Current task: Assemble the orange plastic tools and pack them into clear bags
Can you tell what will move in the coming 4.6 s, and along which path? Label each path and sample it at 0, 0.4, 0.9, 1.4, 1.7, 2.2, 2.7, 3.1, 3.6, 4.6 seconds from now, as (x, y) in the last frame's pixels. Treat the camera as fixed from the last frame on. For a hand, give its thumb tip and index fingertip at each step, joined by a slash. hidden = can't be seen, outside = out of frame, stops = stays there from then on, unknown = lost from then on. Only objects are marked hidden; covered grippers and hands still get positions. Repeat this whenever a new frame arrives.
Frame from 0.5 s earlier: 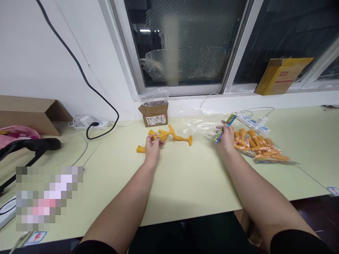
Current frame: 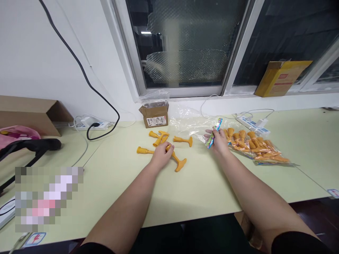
clear plastic bag with colorful header: (197, 128) (189, 132) (186, 138) (183, 136) (182, 133) (187, 137) (188, 134) (189, 134) (187, 139) (190, 126)
left hand: (175, 146)/(172, 149) (178, 151)/(174, 144) (160, 135)/(161, 138) (155, 135)/(154, 139) (153, 135)/(152, 139) (166, 138)/(165, 138) (162, 138)/(160, 135) (151, 134)/(163, 135) (166, 142)/(165, 135) (160, 139)/(157, 135)
right hand: (212, 127)/(214, 129) (201, 132)/(207, 132) (197, 137)/(202, 130) (191, 144)/(196, 134) (194, 144)/(195, 138) (195, 136)/(192, 138) (203, 134)/(201, 132) (205, 135)/(203, 139) (205, 133)/(205, 130) (199, 136)/(199, 132)

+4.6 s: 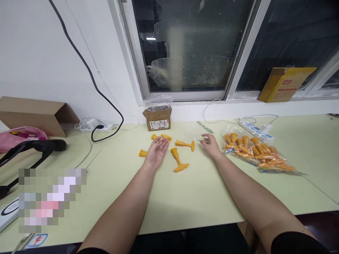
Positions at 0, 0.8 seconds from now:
left hand: (162, 143)/(160, 138) (168, 146)/(166, 141)
right hand: (201, 140)/(202, 136) (193, 138)/(190, 136)

